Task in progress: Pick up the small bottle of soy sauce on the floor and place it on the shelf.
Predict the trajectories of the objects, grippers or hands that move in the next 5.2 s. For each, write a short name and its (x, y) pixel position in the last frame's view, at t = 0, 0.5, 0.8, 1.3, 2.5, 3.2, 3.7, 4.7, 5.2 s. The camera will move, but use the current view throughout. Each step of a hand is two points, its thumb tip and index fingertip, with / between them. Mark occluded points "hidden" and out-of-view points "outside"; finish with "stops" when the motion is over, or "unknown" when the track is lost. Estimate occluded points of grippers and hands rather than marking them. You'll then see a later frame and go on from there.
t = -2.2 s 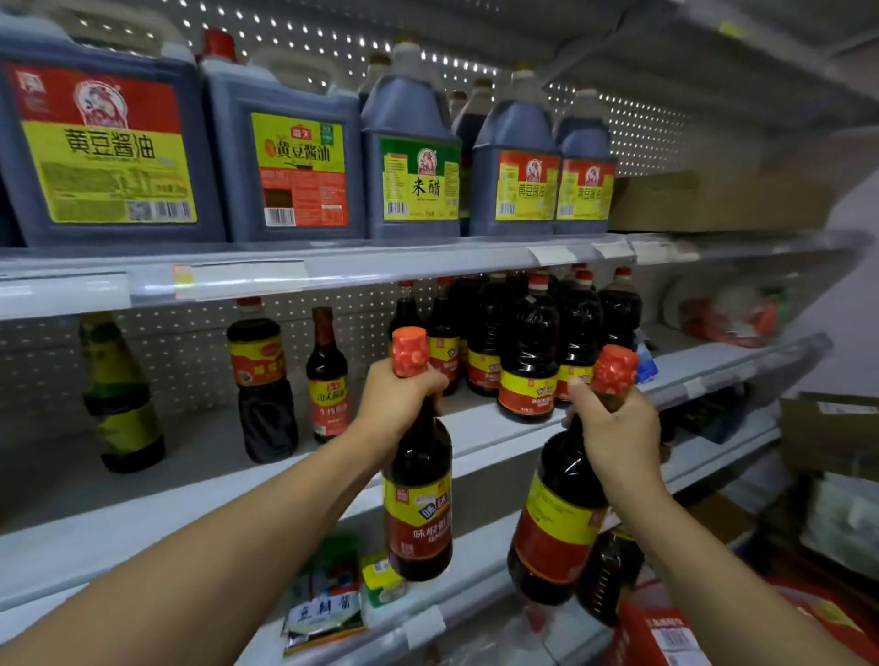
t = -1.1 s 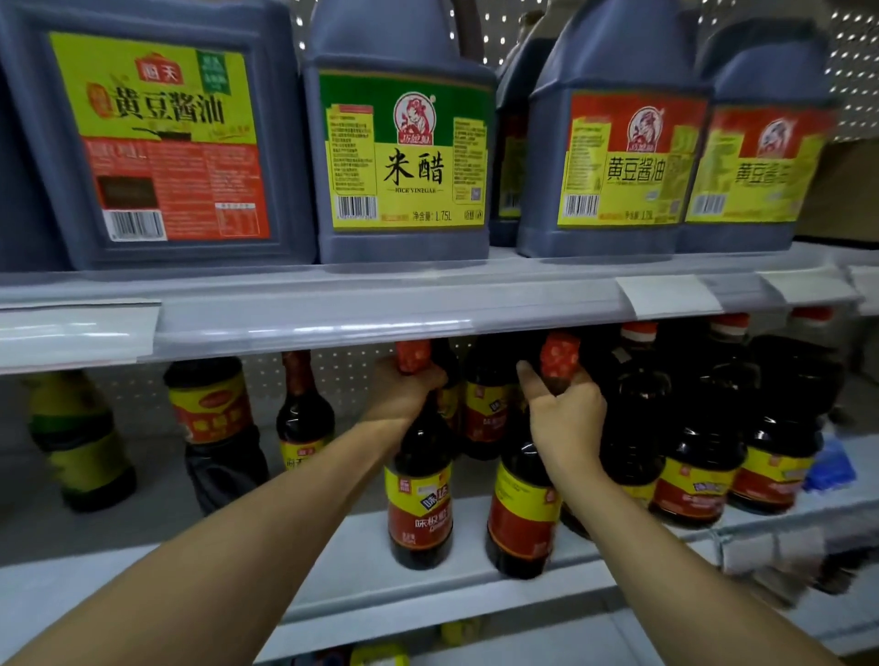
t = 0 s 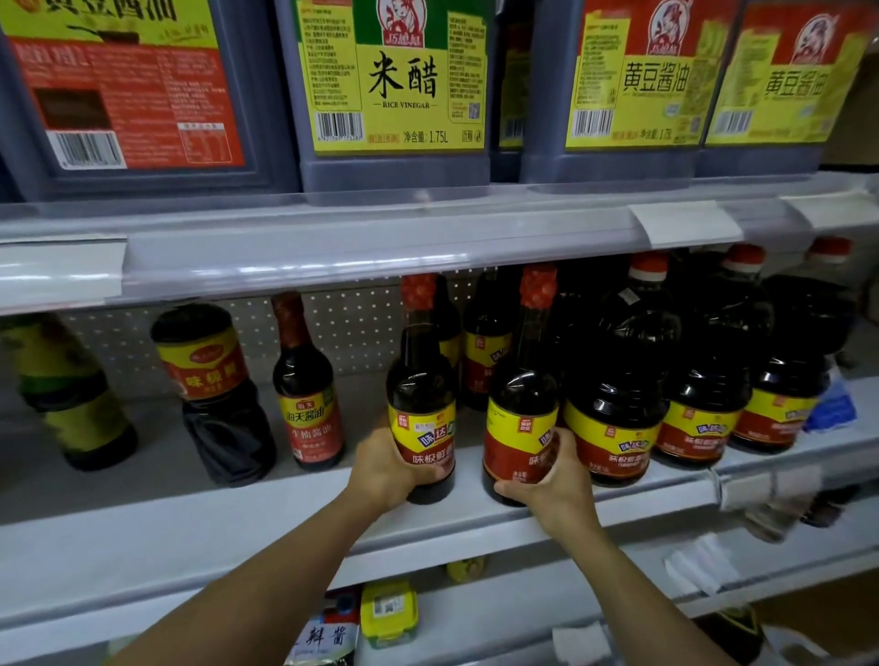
red-capped soy sauce bottle: (423, 409) (420, 404) (420, 404) (420, 404) (422, 405) (447, 378) stops
red-capped soy sauce bottle: (522, 412) (510, 398) (509, 398) (507, 383) (507, 369) (507, 369) (504, 370) (503, 367) (498, 365)
left hand: (447, 471)/(424, 433) (431, 476)/(389, 436) (484, 520)/(467, 471) (505, 475)/(482, 424) (426, 498)/(401, 438) (451, 460)/(441, 399) (465, 470)/(441, 418) (450, 466)/(417, 418) (324, 584)/(324, 546)
right hand: (492, 487)/(535, 428) (489, 483)/(528, 426) (504, 489)/(533, 434) (499, 462)/(524, 420) (441, 485)/(445, 428) (473, 454)/(472, 411) (498, 453)/(525, 401) (494, 424)/(522, 402) (382, 555)/(406, 508)

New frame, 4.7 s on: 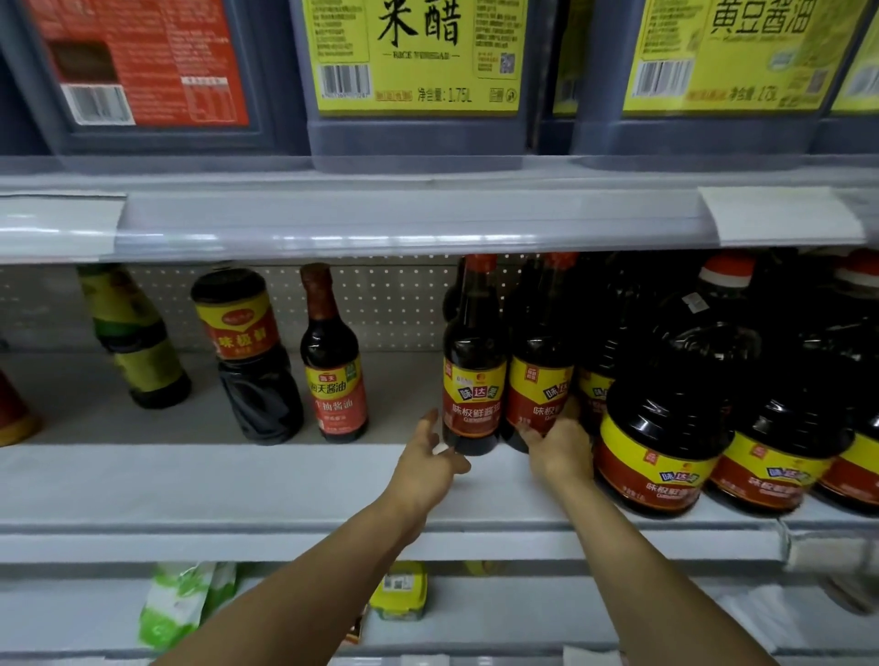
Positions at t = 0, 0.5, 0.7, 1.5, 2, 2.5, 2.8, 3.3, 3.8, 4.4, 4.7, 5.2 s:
left hand: (463, 462)/(438, 406) (315, 557)/(322, 520) outside/(204, 634) outside outside outside outside outside outside outside outside outside
right hand: (522, 424)/(558, 405) (377, 541)/(409, 497) (261, 658)/(298, 603) outside outside outside outside outside outside outside outside outside

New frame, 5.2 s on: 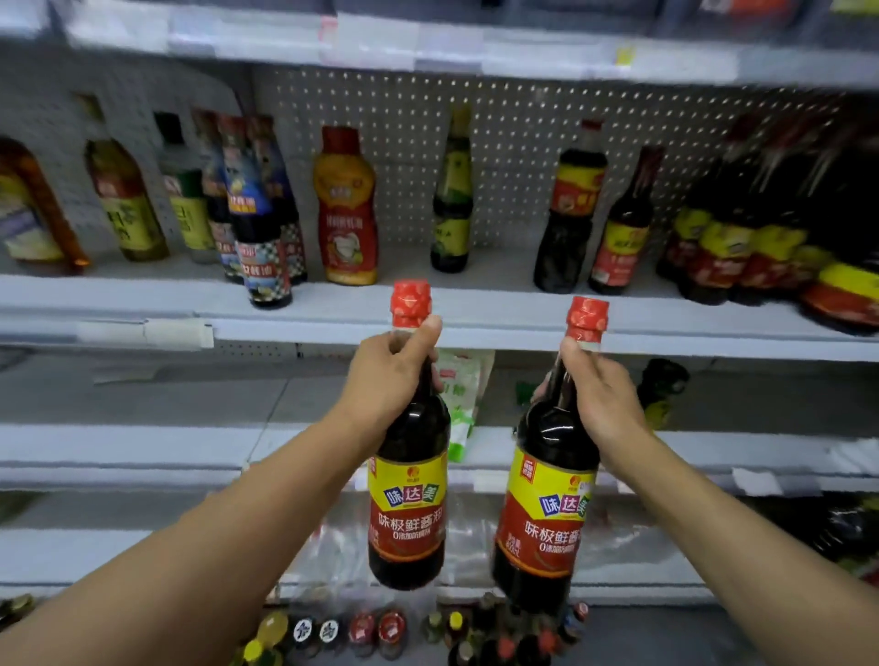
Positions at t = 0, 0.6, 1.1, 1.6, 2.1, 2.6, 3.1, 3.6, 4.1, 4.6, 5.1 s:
red-capped soy sauce bottle: (408, 467) (625, 307) (783, 239) (792, 233) (796, 235) (771, 244) (743, 253) (745, 256) (751, 256) (756, 253) (756, 250)
red-capped soy sauce bottle: (552, 481) (775, 348) (872, 263) (863, 247) (839, 252) (824, 256) (809, 260) stops
left hand: (439, 315)/(440, 358) (660, 163)/(648, 213) (795, 130)/(780, 171) (816, 149)/(805, 171) (815, 158)/(813, 179) (767, 260)/(733, 260) (753, 316)/(708, 283) (750, 317)/(711, 282) (754, 314)/(712, 281) (758, 315)/(716, 281) (741, 325)/(694, 297)
right hand: (560, 340)/(541, 384) (853, 205)/(795, 252) outside outside (851, 175)/(837, 193) (800, 302)/(830, 268) (781, 320)/(813, 279) (780, 317)/(811, 277) (783, 316)/(811, 276) (786, 318)/(813, 282) (792, 332)/(820, 310)

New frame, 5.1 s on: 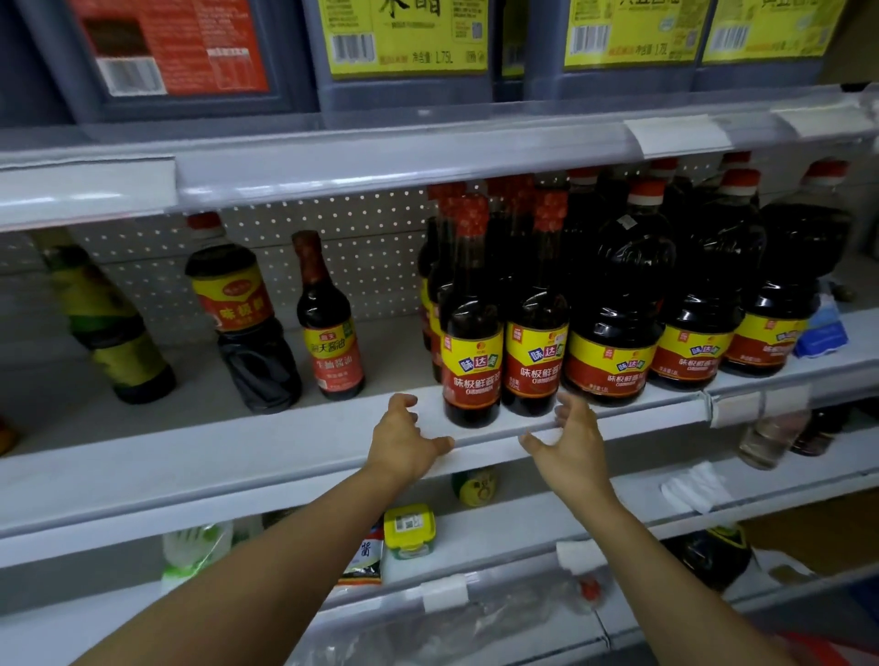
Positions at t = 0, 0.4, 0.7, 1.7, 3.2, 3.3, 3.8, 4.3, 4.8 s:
left hand: (455, 439)/(415, 399) (323, 589)/(312, 560) outside outside outside outside outside outside outside
right hand: (520, 433)/(555, 393) (406, 569)/(445, 515) outside outside outside outside outside outside outside

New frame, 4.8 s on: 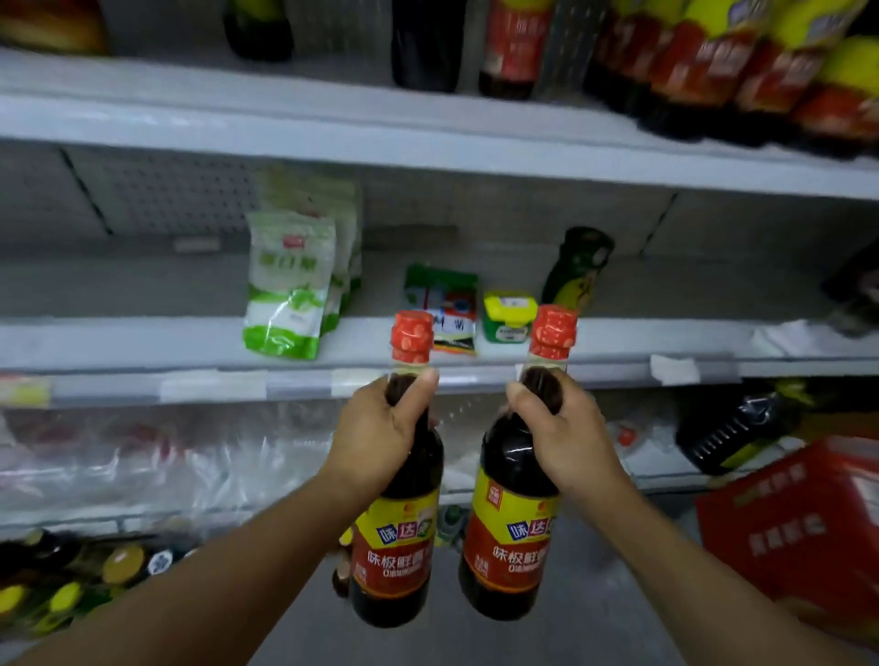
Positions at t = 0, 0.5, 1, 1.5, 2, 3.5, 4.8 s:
red-capped soy sauce bottle: (398, 501) (342, 292) outside outside outside outside (636, 9)
red-capped soy sauce bottle: (516, 494) (593, 320) (719, 34) (641, 5) (619, 25) (586, 32) (569, 16)
left hand: (434, 370)/(431, 411) outside/(405, 120) outside outside outside outside outside
right hand: (508, 380)/(512, 393) (633, 79)/(614, 130) outside outside outside (567, 68)/(604, 46) (600, 121)/(634, 77)

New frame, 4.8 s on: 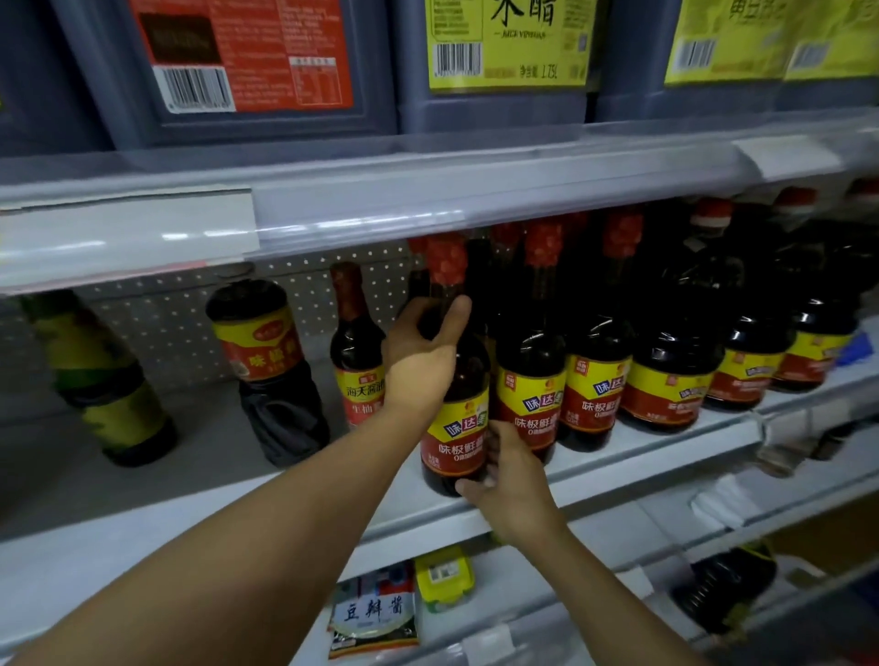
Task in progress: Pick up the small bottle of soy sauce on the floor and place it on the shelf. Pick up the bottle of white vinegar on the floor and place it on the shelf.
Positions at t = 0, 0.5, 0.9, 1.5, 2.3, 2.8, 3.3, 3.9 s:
red-capped soy sauce bottle: (455, 395) (453, 387) (453, 385) (451, 376) (451, 376) (451, 376) (451, 376) hidden
left hand: (461, 300)/(460, 307) (425, 390)/(435, 402) (423, 401)/(440, 417) (352, 592)/(363, 582) outside outside outside outside
right hand: (452, 486)/(476, 423) (441, 474)/(475, 440) (448, 472)/(480, 432) (396, 572)/(430, 509) outside outside outside outside

